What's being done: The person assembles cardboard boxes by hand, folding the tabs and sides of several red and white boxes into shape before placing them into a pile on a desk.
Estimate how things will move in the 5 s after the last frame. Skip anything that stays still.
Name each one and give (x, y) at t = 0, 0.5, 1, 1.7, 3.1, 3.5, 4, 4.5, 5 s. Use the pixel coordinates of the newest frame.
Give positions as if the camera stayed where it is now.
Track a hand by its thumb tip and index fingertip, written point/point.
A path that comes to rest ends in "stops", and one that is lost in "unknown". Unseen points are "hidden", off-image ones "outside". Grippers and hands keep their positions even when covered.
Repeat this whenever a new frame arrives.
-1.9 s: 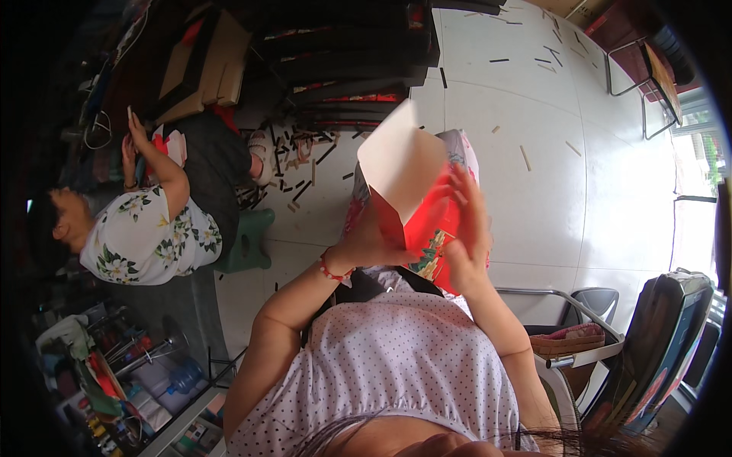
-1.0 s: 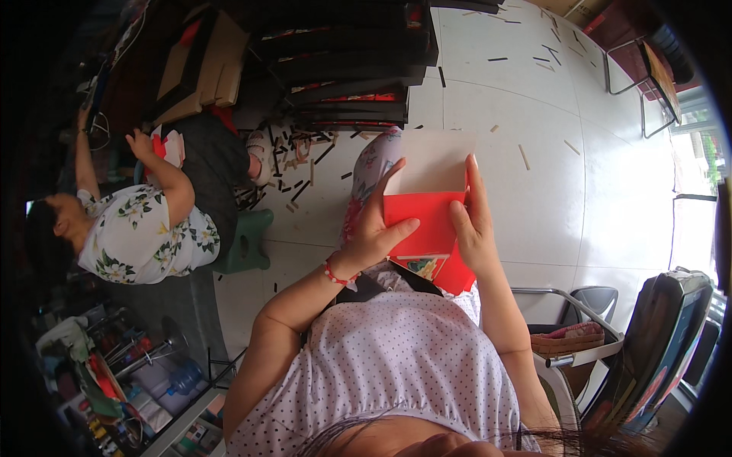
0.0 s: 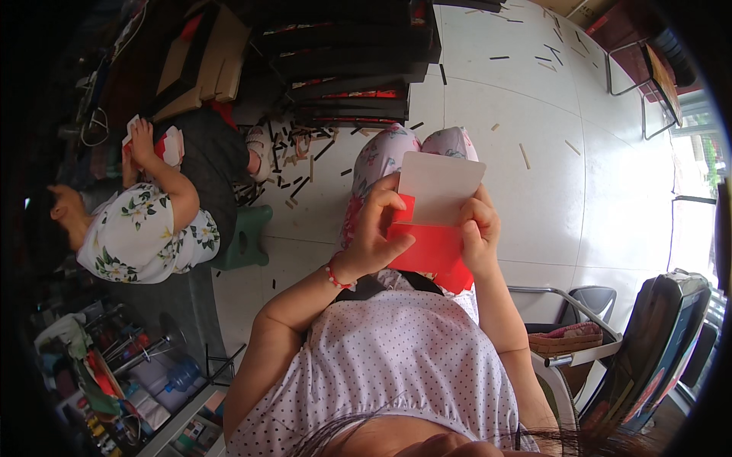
red and white cardboard box: (432, 224) (433, 230) (432, 227) (430, 236) (428, 243) stops
left hand: (419, 237)/(403, 209) (421, 234)/(401, 223) (422, 236)/(386, 168) (422, 233)/(420, 207) (420, 222)/(423, 211) (417, 219)/(424, 214) (402, 218)/(422, 218) (403, 228)/(424, 225) (396, 221)/(419, 213)
right hand: (457, 221)/(457, 221) (457, 230)/(458, 216) (462, 221)/(471, 171) (441, 241)/(442, 212) (437, 225)/(441, 214) (446, 221)/(439, 215) (456, 221)/(447, 218) (453, 231)/(444, 228) (449, 221)/(441, 218)

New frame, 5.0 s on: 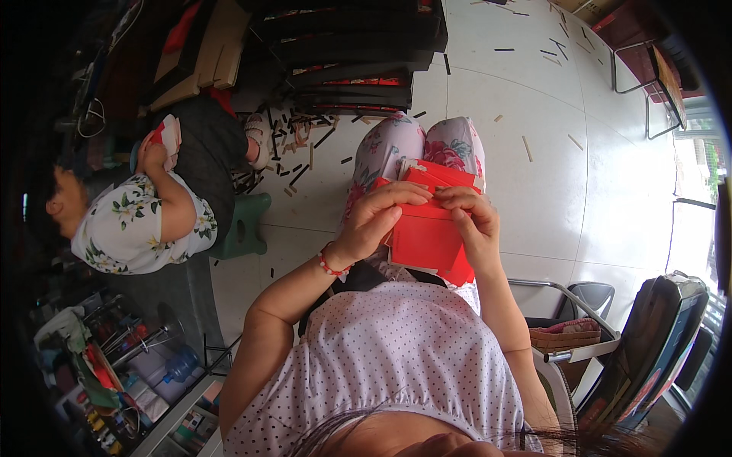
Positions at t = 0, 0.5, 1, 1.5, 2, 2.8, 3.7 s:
red and white cardboard box: (428, 233) (427, 232) (429, 233) (430, 233) (432, 231) (420, 225) (431, 200)
left hand: (397, 210)/(421, 202) (401, 213)/(422, 206) (410, 227)/(430, 212) (413, 228)/(427, 219) (417, 229)/(428, 213) (394, 162)/(422, 172) (417, 211)/(401, 157)
right hand: (453, 211)/(444, 208) (444, 216)/(438, 206) (437, 228)/(439, 214) (432, 232)/(436, 220) (436, 218)/(441, 211) (442, 223)/(449, 165) (448, 212)/(463, 165)

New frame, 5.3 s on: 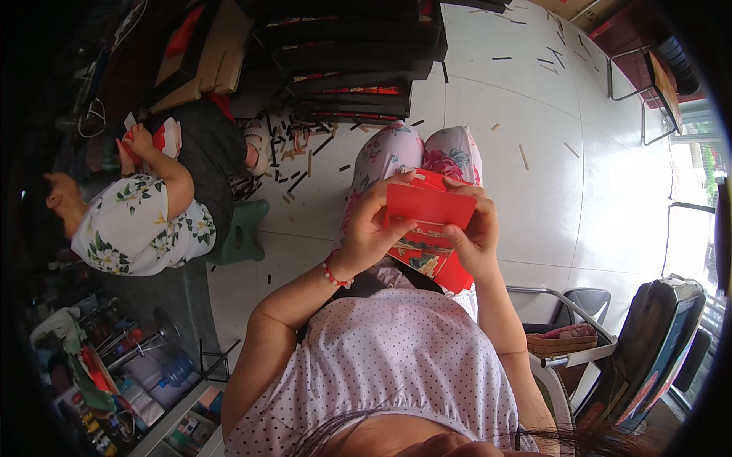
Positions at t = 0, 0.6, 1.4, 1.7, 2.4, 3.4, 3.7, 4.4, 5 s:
red and white cardboard box: (428, 223) (422, 230) (424, 231) (420, 230) (416, 228) (417, 232) stops
left hand: (418, 224)/(413, 196) (406, 245)/(396, 198) (408, 230)/(410, 194) (401, 231)/(405, 201) (410, 222)/(411, 198) (410, 216)/(415, 208) (398, 213)/(406, 205) (403, 240)/(406, 204) (406, 237)/(413, 208)
right hand: (444, 229)/(458, 192) (430, 239)/(435, 221) (430, 230)/(436, 198) (425, 231)/(434, 199) (423, 221)/(426, 199) (424, 216)/(424, 211) (431, 214)/(431, 208) (428, 238)/(431, 230) (430, 234)/(433, 231)

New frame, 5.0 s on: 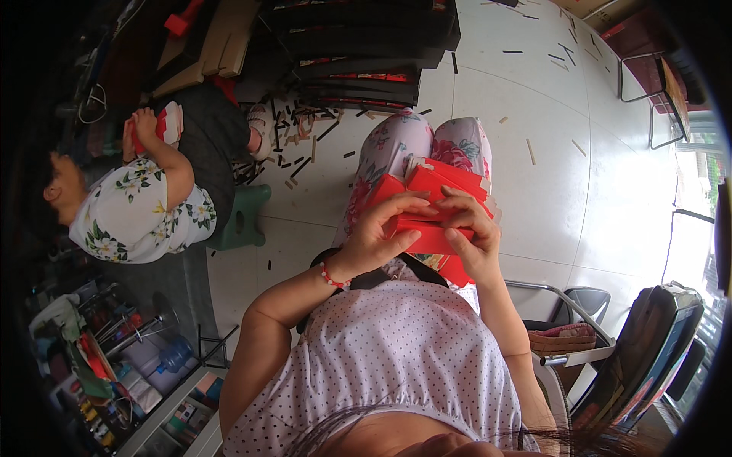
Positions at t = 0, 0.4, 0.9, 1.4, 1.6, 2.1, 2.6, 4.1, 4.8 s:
red and white cardboard box: (432, 233) (431, 231) (430, 225) (435, 219) (431, 221) (371, 26) hidden hidden hidden
red and white cardboard box: (450, 267) (450, 267) (450, 267) (450, 267) (450, 267) (450, 267) (450, 267) (458, 233) (442, 183)
left hand: (419, 234)/(427, 204) (415, 223)/(428, 209) (404, 204)/(423, 196) (425, 225)/(418, 166) (420, 204)/(410, 161) outside unknown
right hand: (443, 231)/(446, 229) (440, 225)/(450, 210) (429, 248)/(446, 198) (447, 213)/(458, 181) (452, 204)/(453, 180) (493, 182)/(484, 162) (503, 206)/(498, 188) (519, 224)/(514, 207) (479, 191)/(482, 156)

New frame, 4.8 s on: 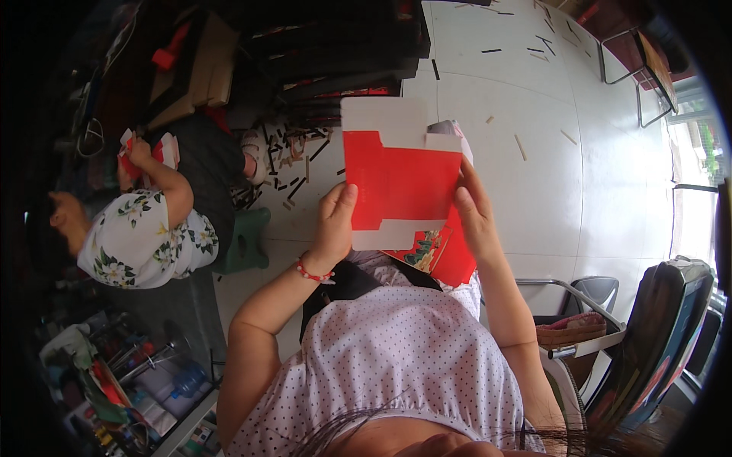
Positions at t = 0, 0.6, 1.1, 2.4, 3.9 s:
red and white cardboard box: (400, 181) (414, 191) (417, 192) (432, 199) (483, 285)
left hand: (350, 184)/(369, 187) (387, 216)/(387, 193) (391, 223)/(388, 200) (419, 238)/(401, 180) (451, 276)/(442, 237)
right hand: (455, 188)/(457, 155) (451, 192)/(462, 160) (433, 192)/(447, 170) (485, 195)/(519, 157) (478, 261)/(508, 214)

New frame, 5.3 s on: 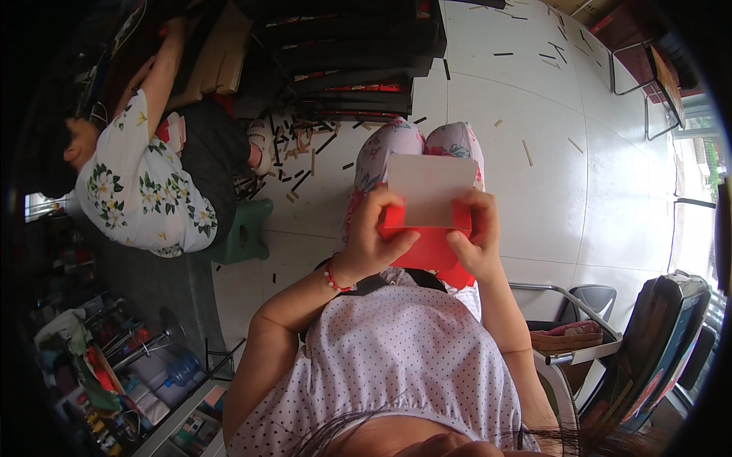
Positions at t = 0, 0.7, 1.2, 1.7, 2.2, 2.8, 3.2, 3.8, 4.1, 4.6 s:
red and white cardboard box: (428, 223) (431, 228) (421, 218) (429, 241) (424, 234) (401, 194) (404, 198) stops
left hand: (418, 236)/(400, 198) (422, 237)/(402, 194) (414, 222)/(404, 191) (425, 236)/(420, 209) (417, 213)/(420, 201) (386, 162)/(396, 158) (387, 171)/(398, 168) (389, 176)/(403, 172) stops
right hand: (443, 237)/(458, 197) (453, 237)/(460, 199) (435, 230)/(437, 198) (440, 233)/(443, 209) (435, 213)/(437, 201) (423, 158)/(416, 160) (419, 175)/(412, 169) (421, 187)/(415, 175) (426, 181)/(418, 173) (425, 189)/(415, 175)

